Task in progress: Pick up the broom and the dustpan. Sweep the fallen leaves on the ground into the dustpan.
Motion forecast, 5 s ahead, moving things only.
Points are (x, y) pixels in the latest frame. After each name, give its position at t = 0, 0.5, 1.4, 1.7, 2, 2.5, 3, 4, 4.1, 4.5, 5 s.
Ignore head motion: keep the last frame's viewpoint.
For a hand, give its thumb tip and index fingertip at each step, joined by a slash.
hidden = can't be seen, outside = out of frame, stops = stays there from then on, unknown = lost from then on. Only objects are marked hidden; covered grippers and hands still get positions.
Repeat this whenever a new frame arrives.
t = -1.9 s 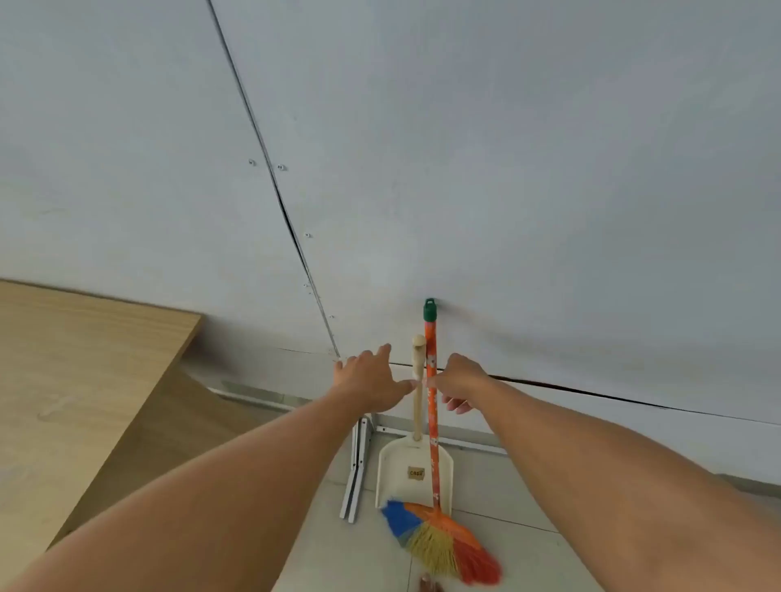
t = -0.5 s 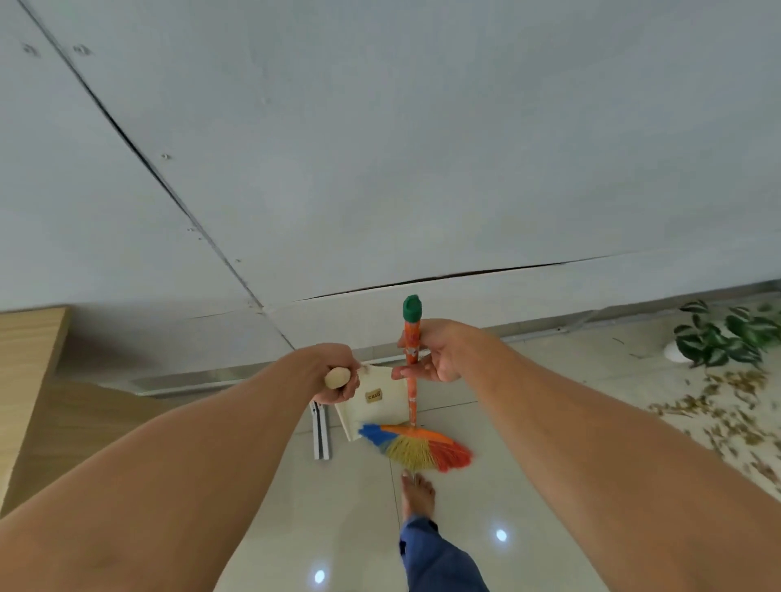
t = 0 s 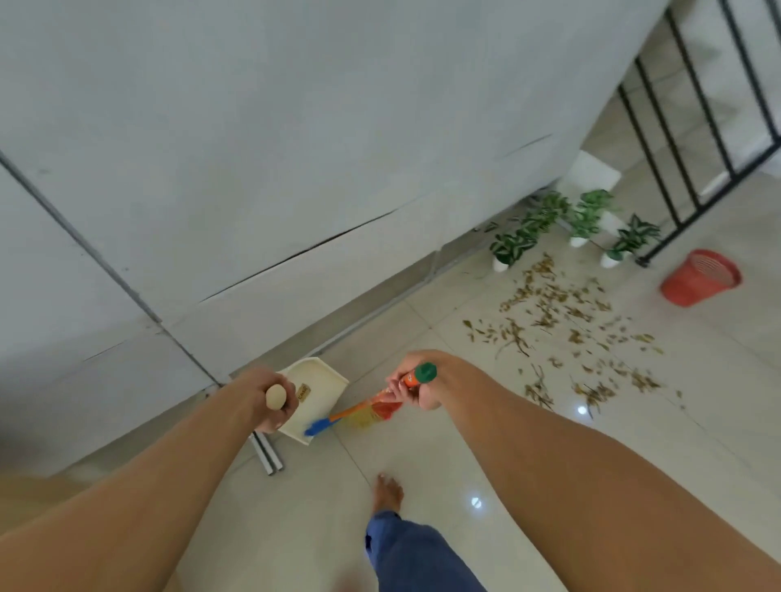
orange broom with multicolored bristles: (377, 398) (489, 418) (618, 382) (605, 337) (597, 287) (577, 245) (583, 242) (612, 266) (621, 278) (656, 323) (706, 346)
cream long-handled dustpan: (305, 394) (423, 410) (524, 368) (550, 323) (579, 274) (586, 223) (597, 234) (621, 272) (626, 282) (665, 339) (651, 389)
pile of dry leaves: (564, 327) (564, 327) (564, 327) (564, 327) (564, 327) (564, 327) (564, 327) (683, 245) (685, 253) (716, 291) (749, 306)
left hand: (296, 390)/(288, 387) (391, 389)/(392, 386) (529, 418)/(536, 414) unknown
right hand: (392, 386)/(390, 391) (518, 456)/(513, 455) (681, 420)/(665, 418) (674, 371)/(659, 372) (643, 308)/(647, 307) (606, 251)/(607, 251) (611, 248)/(613, 248) (646, 272)/(648, 272) (652, 281)/(651, 283) (703, 336)/(697, 343) (765, 369)/(758, 374)

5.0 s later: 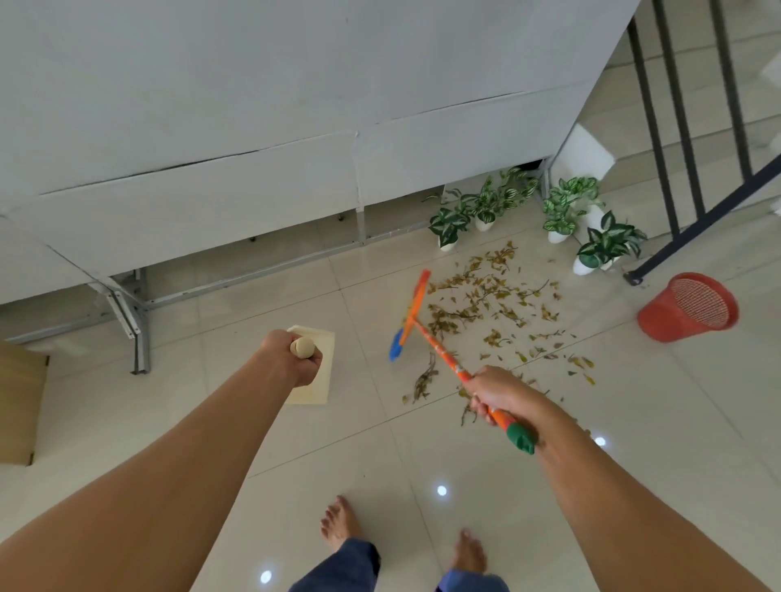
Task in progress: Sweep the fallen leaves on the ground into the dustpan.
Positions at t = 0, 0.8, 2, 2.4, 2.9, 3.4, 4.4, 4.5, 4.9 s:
orange broom with multicolored bristles: (437, 348) (522, 436) (558, 427) (479, 368) (448, 327) (437, 312) (505, 261) (512, 253) (522, 241)
cream long-handled dustpan: (320, 369) (422, 451) (460, 409) (421, 375) (379, 336) (342, 302) (417, 244) (424, 241) (459, 228)
pile of dry leaves: (491, 311) (579, 359) (597, 350) (546, 317) (498, 285) (484, 277) (530, 253) (537, 244) (555, 236)
left hand: (300, 371)/(312, 370) (402, 399)/(400, 397) (438, 376)/(441, 373) unknown
right hand: (470, 389)/(466, 394) (586, 479)/(577, 475) (600, 461)/(595, 464) (524, 403)/(525, 413) (487, 355)/(487, 363) (469, 333)/(465, 340) (530, 271)/(524, 276) (548, 268)/(541, 274) (547, 255)/(540, 260)

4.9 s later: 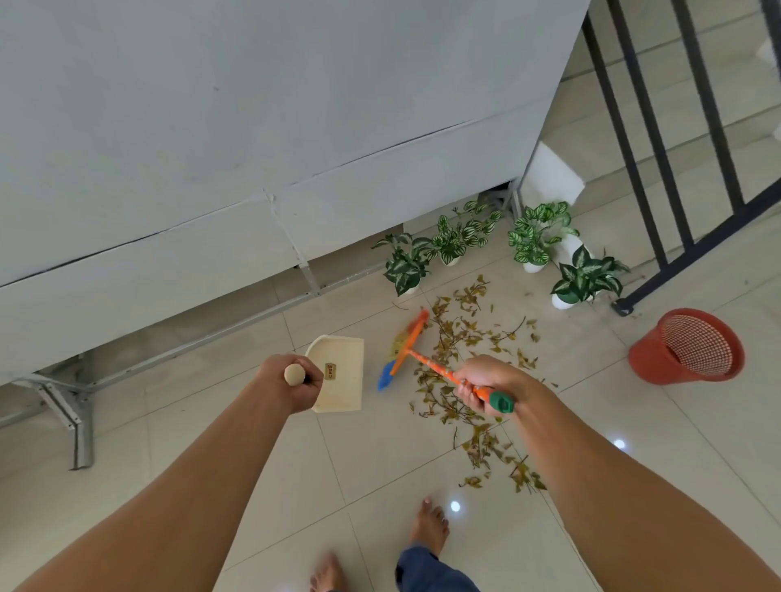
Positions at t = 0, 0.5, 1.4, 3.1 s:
orange broom with multicolored bristles: (430, 363) (402, 343) (363, 328) (480, 299)
cream long-handled dustpan: (332, 372) (332, 368) (278, 340) (396, 304)
pile of dry leaves: (470, 354) (470, 388) (412, 371) (491, 345)
left hand: (313, 365)/(307, 360) (317, 359)/(313, 352) (271, 329)/(269, 321) (385, 288)/(383, 276)
right hand: (460, 382)/(453, 387) (437, 358)/(430, 363) (401, 344)/(398, 351) (505, 322)/(504, 323)

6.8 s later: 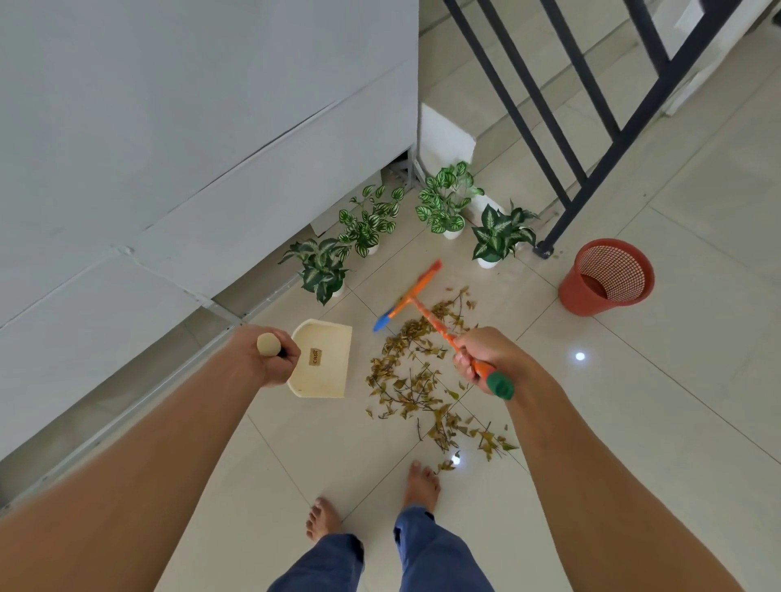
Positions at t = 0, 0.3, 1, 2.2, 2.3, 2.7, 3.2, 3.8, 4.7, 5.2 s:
orange broom with multicolored bristles: (433, 320) (408, 335) (488, 346) (457, 486) (475, 495) (467, 531) outside outside (439, 548) outside
cream long-handled dustpan: hidden hidden (337, 363) (278, 476) (280, 484) (312, 500) (355, 511) (353, 510) (282, 496) hidden
pile of dry leaves: (417, 378) (412, 383) (430, 389) (385, 462) (386, 468) (399, 479) (424, 498) (422, 495) (382, 463) (377, 467)
right hand: (455, 347)/(456, 348) (428, 351)/(413, 351) (524, 370)/(519, 373) (462, 548)/(459, 551) (469, 556)/(473, 553) (474, 585)/outside outside outside outside outside

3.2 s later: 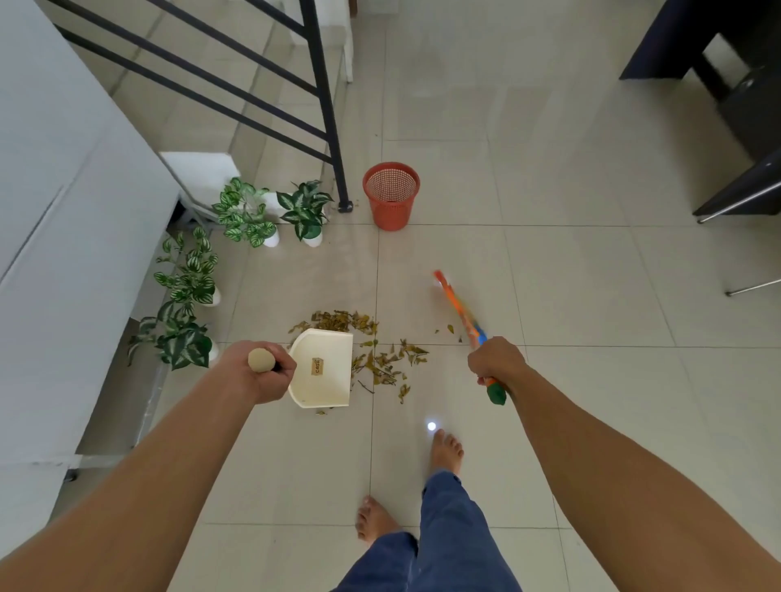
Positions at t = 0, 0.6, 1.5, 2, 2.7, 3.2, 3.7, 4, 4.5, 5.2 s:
orange broom with multicolored bristles: (471, 330) (463, 344) (395, 360) (409, 386) (384, 376) (375, 358) (350, 338) (379, 321) (379, 268) (352, 363)
cream long-handled dustpan: (317, 367) (316, 368) (256, 396) hidden hidden hidden hidden hidden hidden (297, 465)
pile of dry leaves: (366, 348) (363, 348) (322, 352) (320, 356) (301, 355) (286, 364) (277, 368) (298, 349) (330, 316) (339, 310)
left hand: (284, 354)/(272, 346) (285, 354)/(275, 342) (233, 376)/(218, 368) unknown
right hand: (481, 363)/(482, 364) (478, 378)/(477, 379) (437, 400)/(436, 401) (429, 410)/(425, 410) (410, 399)/(406, 400) (408, 373)/(406, 373) (398, 350)/(398, 354) (409, 328)/(407, 330) (427, 265)/(429, 274) (394, 347)/(398, 351)

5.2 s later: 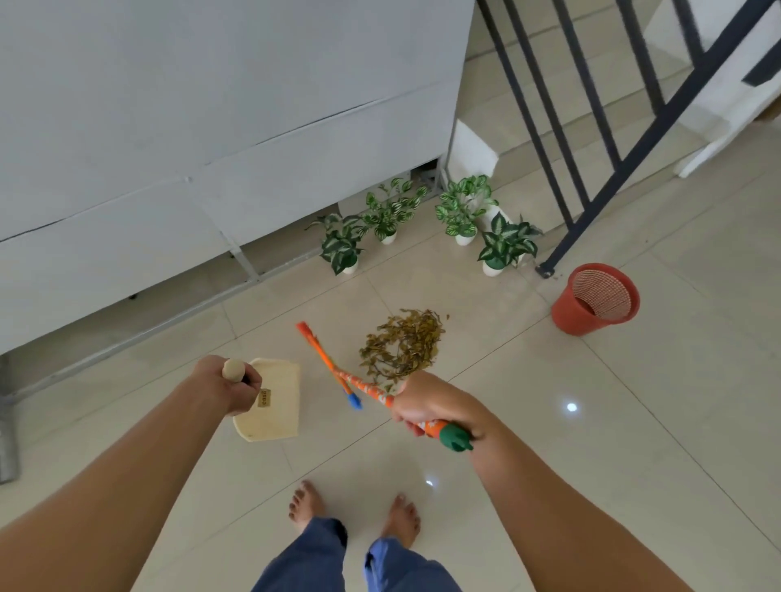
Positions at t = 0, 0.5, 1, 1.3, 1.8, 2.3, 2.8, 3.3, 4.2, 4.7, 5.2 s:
orange broom with multicolored bristles: (365, 387) (397, 377) (431, 402) (411, 377) (376, 353) (362, 338) (380, 330) (452, 292) (456, 312) (473, 332) (451, 357)
cream long-handled dustpan: (265, 398) (275, 397) (284, 396) (284, 384) (266, 353) (250, 324) (274, 321) hidden hidden hidden hidden
pile of dry leaves: (402, 344) (398, 347) (417, 348) (416, 343) (388, 325) (371, 310) (374, 315) (390, 313) (435, 319) (432, 324) (399, 345)
right hand: (401, 416)/(403, 421) (429, 400)/(429, 405) (464, 426)/(467, 427) (456, 402)/(457, 405) (417, 380)/(415, 383) (398, 364)/(398, 364) (415, 363)/(409, 363) (483, 329)/(482, 333) (505, 337)/(491, 329) (506, 366)/(504, 364) (482, 403)/(479, 400)

